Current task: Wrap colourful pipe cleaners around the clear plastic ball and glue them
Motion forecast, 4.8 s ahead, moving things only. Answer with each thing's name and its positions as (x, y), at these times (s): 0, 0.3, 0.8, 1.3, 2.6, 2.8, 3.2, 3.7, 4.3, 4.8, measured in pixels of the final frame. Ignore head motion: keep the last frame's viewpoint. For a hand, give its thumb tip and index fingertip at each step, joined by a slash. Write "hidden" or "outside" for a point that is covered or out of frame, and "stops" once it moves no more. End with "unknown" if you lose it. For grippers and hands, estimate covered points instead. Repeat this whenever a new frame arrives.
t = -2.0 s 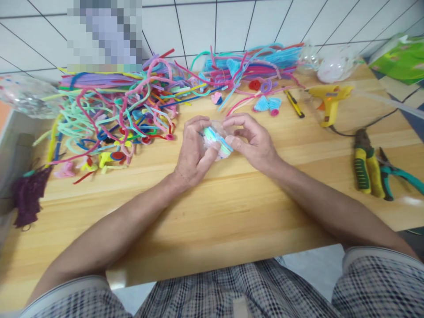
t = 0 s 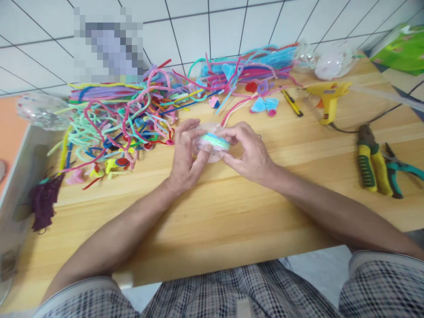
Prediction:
left hand: (210, 151)/(206, 132) (211, 151)/(206, 131) (212, 150)/(202, 128) (214, 152)/(206, 129) (210, 151)/(209, 132) (207, 149)/(205, 131) (200, 146)/(199, 130) (196, 144)/(204, 128) (217, 157)/(204, 126) (213, 153)/(203, 127)
right hand: (222, 153)/(216, 140) (221, 153)/(214, 141) (221, 153)/(215, 141) (220, 155)/(211, 137) (215, 154)/(214, 141) (216, 153)/(216, 138) (215, 155)/(217, 133) (213, 153)/(215, 126) (217, 145)/(216, 130) (216, 150)/(218, 133)

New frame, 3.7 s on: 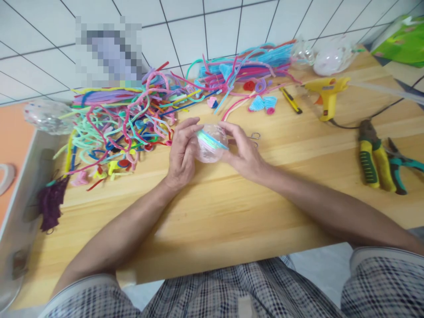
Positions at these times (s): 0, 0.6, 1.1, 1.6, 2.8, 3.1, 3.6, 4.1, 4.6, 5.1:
left hand: (194, 144)/(202, 128) (215, 157)/(202, 126) (211, 152)/(201, 127) (211, 154)/(193, 126) (229, 167)/(213, 132) (227, 167)/(214, 132) (225, 164)/(215, 133) (228, 172)/(216, 131) (224, 165)/(215, 126) (222, 162)/(215, 126)
right hand: (211, 153)/(213, 126) (215, 145)/(214, 129) (214, 150)/(216, 132) (210, 159)/(216, 132) (220, 149)/(217, 135) (220, 149)/(216, 134) (220, 148)/(214, 132) (218, 147)/(215, 132) (218, 140)/(216, 129) (215, 138)/(216, 128)

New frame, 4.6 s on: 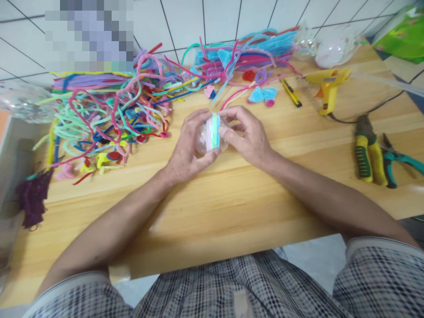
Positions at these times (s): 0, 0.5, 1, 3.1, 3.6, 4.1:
yellow hot glue gun: (329, 82) (329, 82) (329, 82) (328, 82) (311, 94) (273, 119)
left hand: (222, 158)/(213, 117) (219, 155)/(212, 117) (211, 148)/(206, 115) (218, 151)/(214, 120) (220, 153)/(217, 124) (217, 152)/(213, 124)
right hand: (216, 131)/(214, 120) (213, 130)/(214, 119) (213, 135)/(211, 120) (318, 102)/(340, 94) unknown

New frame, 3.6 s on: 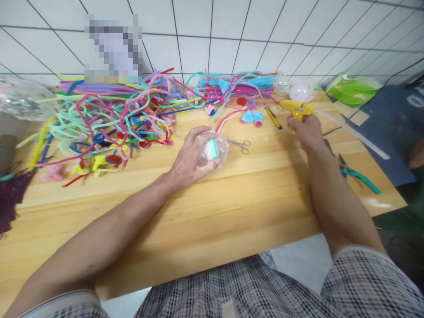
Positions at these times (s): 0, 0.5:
yellow hot glue gun: (288, 121) (265, 136)

